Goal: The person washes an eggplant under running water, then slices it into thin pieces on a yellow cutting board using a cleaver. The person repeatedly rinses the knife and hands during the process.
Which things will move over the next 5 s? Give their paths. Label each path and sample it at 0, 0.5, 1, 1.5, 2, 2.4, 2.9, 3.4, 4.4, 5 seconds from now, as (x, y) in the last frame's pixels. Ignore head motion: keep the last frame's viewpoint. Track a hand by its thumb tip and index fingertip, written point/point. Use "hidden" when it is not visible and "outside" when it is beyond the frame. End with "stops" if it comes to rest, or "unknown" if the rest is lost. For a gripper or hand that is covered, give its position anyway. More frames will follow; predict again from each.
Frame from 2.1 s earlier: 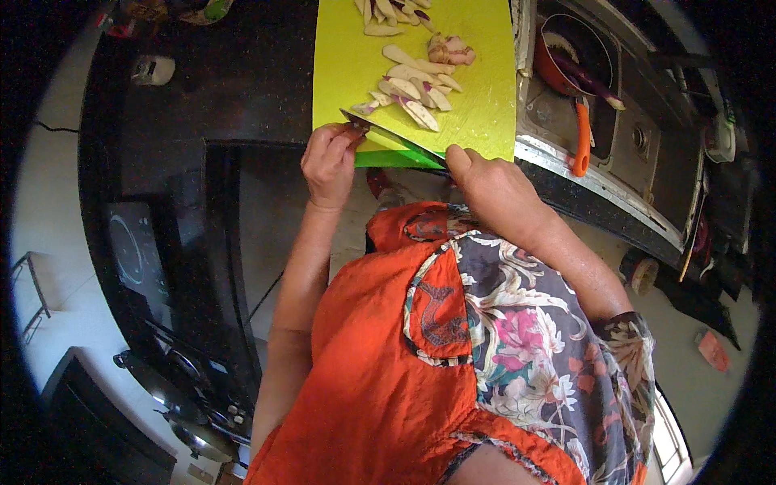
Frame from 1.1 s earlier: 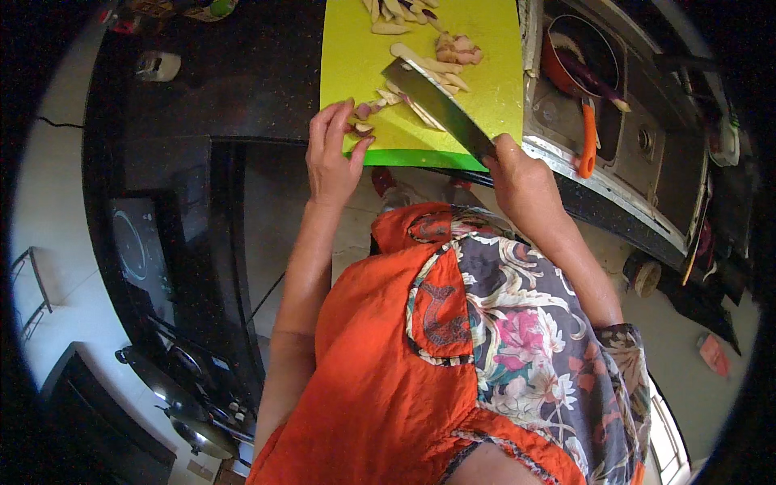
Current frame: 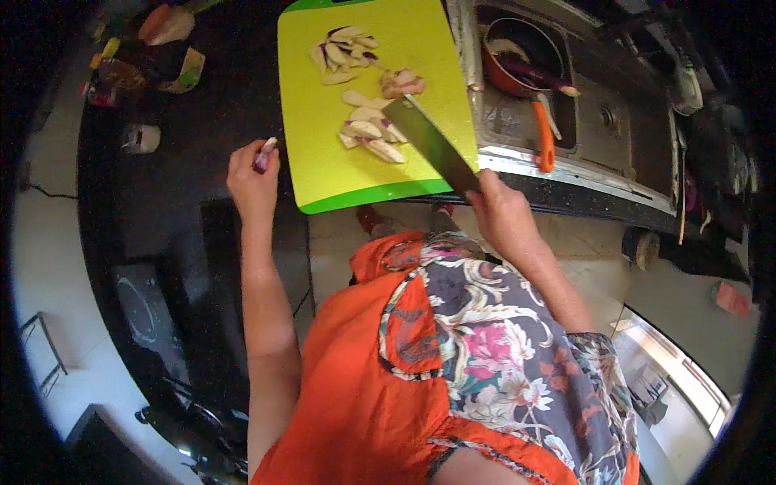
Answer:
steel cleaver with dark handle: (430, 143) (356, 143) (324, 144) (364, 141) (363, 151) (366, 165) (341, 160) (413, 116) (440, 171) (402, 173)
purple-edged eggplant slice: (384, 150) (384, 150) (384, 150) (384, 150) (384, 150) (384, 150) (384, 150) (384, 150) (389, 142) (345, 171)
small eggplant chunk: (264, 154) (273, 151) (274, 145) (285, 144) (329, 156) (331, 161) (329, 153) (331, 153) (264, 140) (264, 140)
left hand: (270, 151)/(260, 142) (282, 157)/(260, 136) (282, 158)/(268, 145) (291, 155)/(280, 142) (336, 174)/(323, 162) (334, 169)/(328, 161) (329, 173)/(323, 166) (334, 158)/(326, 146) (370, 150)/(372, 137) (339, 179)/(329, 169)
right hand: (470, 195)/(481, 188) (413, 183)/(423, 174) (377, 178)/(382, 164) (416, 185)/(426, 176) (430, 188)/(427, 178) (435, 197)/(431, 184) (407, 191)/(402, 179) (459, 170)/(467, 161) (494, 213)/(500, 204) (465, 207)/(467, 198)

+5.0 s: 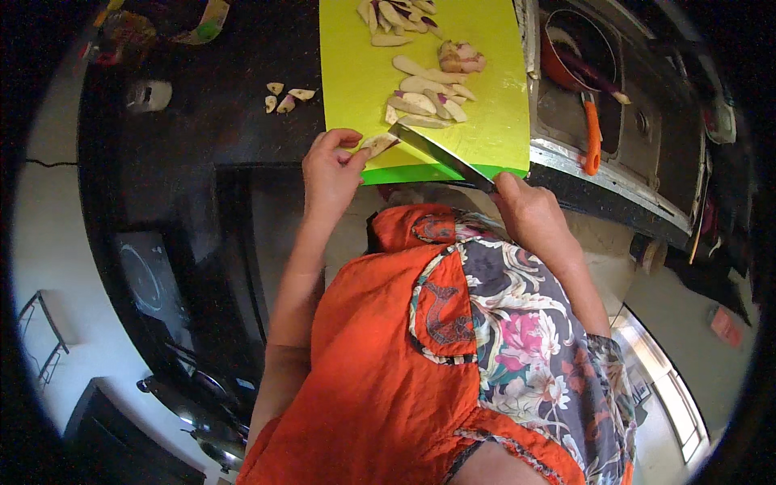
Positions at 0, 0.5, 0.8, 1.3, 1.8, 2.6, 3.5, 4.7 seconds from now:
steel cleaver with dark handle: (439, 153) (417, 157) (415, 156) (425, 134) (445, 148) (458, 108) (520, 111) (487, 12)
long purple eggplant: (592, 78) (592, 78) (592, 78) (592, 78) (592, 78) (592, 78) (592, 78) (572, 66)
bunch of eggplant slices: (428, 93) (428, 93) (428, 93) (428, 93) (428, 93) (402, 83) (392, 13) (382, 19)
purple-edged eggplant slice: (377, 145) (375, 148) (376, 149) (356, 142) (269, 104) (282, 102) stops
left hand: (368, 151)/(358, 139) (381, 159)/(367, 146) (385, 163)/(368, 150) (358, 155)/(352, 144) (270, 115)/(256, 104) (419, 111)/(409, 67) (420, 97)/(431, 64) (359, 57)/(354, 35)
right hand: (501, 199)/(506, 190) (488, 198)/(489, 190) (483, 201)/(483, 190) (487, 181)/(491, 175) (519, 185)/(519, 176) (494, 167)/(504, 159) (552, 180)/(562, 175) (581, 76)/(587, 65)

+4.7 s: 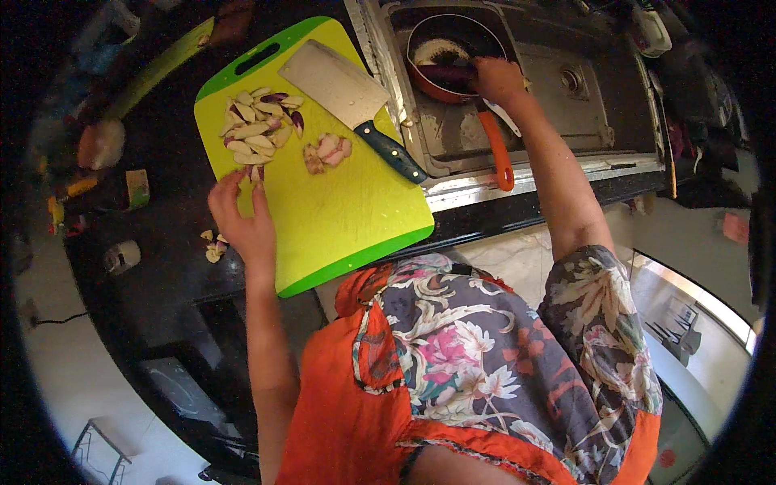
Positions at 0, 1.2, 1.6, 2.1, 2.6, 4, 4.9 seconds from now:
steel cleaver with dark handle: (339, 87) (345, 84) (385, 133) (349, 216) (358, 174) (361, 194) (324, 219)
long purple eggplant: (461, 74) (297, 227) (298, 223) (300, 221) (289, 226) (295, 211) (299, 263)
left hand: (256, 187)/(243, 175) (329, 227)/(318, 202) (339, 219)/(331, 206) (339, 214)/(333, 204) (315, 220)/(299, 204) (331, 211)/(325, 193) (324, 234)/(312, 220)
right hand: (474, 79)/(476, 64) (394, 131)/(390, 97) (433, 179)/(434, 164) (439, 211)/(419, 198) (439, 193)/(435, 178) (445, 209)/(429, 198) (397, 229)/(391, 220)

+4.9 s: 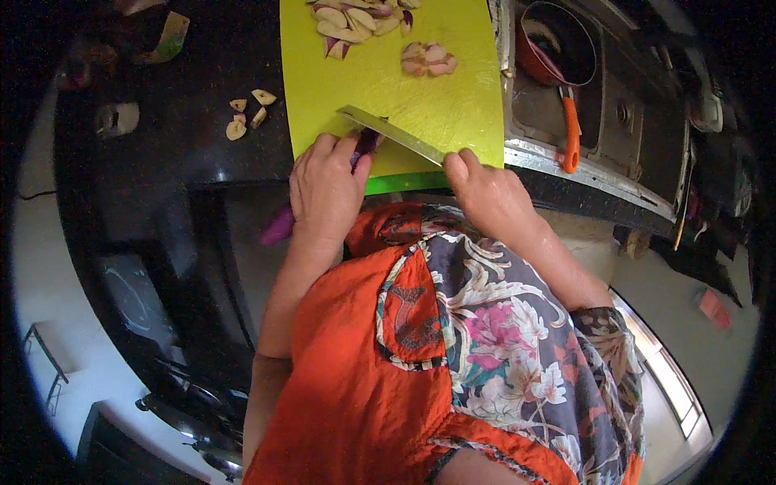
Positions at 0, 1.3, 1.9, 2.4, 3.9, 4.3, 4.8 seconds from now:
steel cleaver with dark handle: (392, 135) (348, 125) (464, 96) (458, 98) (439, 131) (385, 115) (408, 127)
long purple eggplant: (321, 188) (313, 191) (344, 130) (317, 135) (347, 137) (349, 136) (343, 145)
left hand: (365, 161)/(356, 139) (342, 164)/(326, 145) (366, 116)/(366, 108) (374, 140)/(358, 102) (392, 144)/(399, 133) (390, 144)/(399, 135) (365, 156)/(374, 138)
right hand: (460, 182)/(459, 169) (422, 159)/(421, 145) (501, 162)/(505, 144) (499, 165)/(505, 147) (522, 162)/(515, 148) (466, 146)/(460, 129) (496, 159)/(491, 147)

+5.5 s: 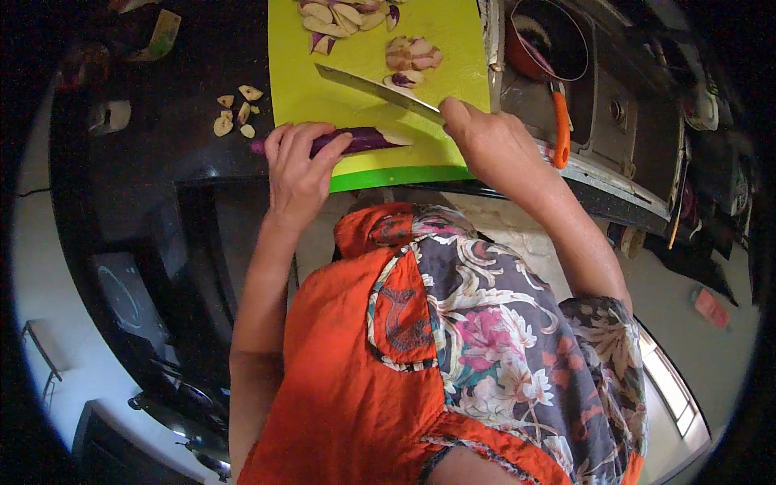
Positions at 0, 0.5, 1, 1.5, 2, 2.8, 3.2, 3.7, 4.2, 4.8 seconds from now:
steel cleaver with dark handle: (380, 91) (383, 117) (388, 123) (359, 101) (384, 135) (375, 126) (325, 104) (382, 134) (351, 96) (322, 113)
left hand: (334, 155)/(347, 135) (345, 149)/(360, 136) (347, 153)/(362, 139) (346, 161)/(362, 143) (349, 159)/(364, 140) (329, 152)/(342, 135) (338, 153)/(347, 141) (347, 156)/(359, 138) (347, 162)/(358, 150) (353, 157)/(363, 144)
right hand: (459, 135)/(456, 122) (456, 154)/(450, 138) (477, 160)/(471, 144) (428, 137)/(422, 117) (465, 173)/(459, 157) (458, 165)/(453, 150) (404, 137)/(399, 120) (465, 171)/(459, 154) (427, 138)/(423, 120) (405, 143)/(398, 128)

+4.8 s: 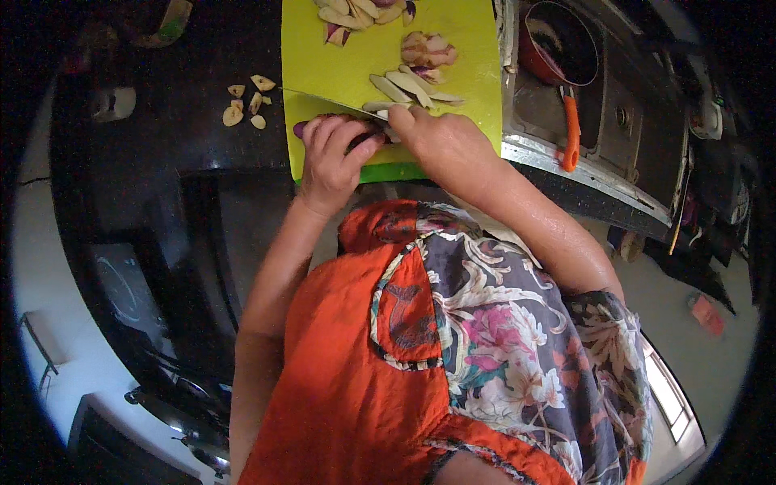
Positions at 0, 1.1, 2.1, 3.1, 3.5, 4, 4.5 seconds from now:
steel cleaver with dark handle: (337, 103) (341, 98) (368, 48) (465, 119) (458, 129) (451, 152) (433, 154)
long purple eggplant: (346, 131) (346, 139) (344, 128) (324, 89) (319, 101) stops
pale eggplant slice: hidden hidden (406, 109) (416, 116) (419, 122) (413, 132) (395, 140)
left hand: (366, 149)/(377, 136) (354, 153)/(368, 139) (349, 145)/(358, 140) (386, 117)/(402, 105) (399, 143)/(401, 129) (398, 146)/(395, 136) (397, 149)/(392, 133)
right hand: (419, 138)/(413, 122) (420, 138)/(417, 122) (437, 111)/(442, 96) (513, 178)/(520, 168) (517, 192)/(518, 178) (516, 208)/(507, 187) (500, 209)/(491, 184)

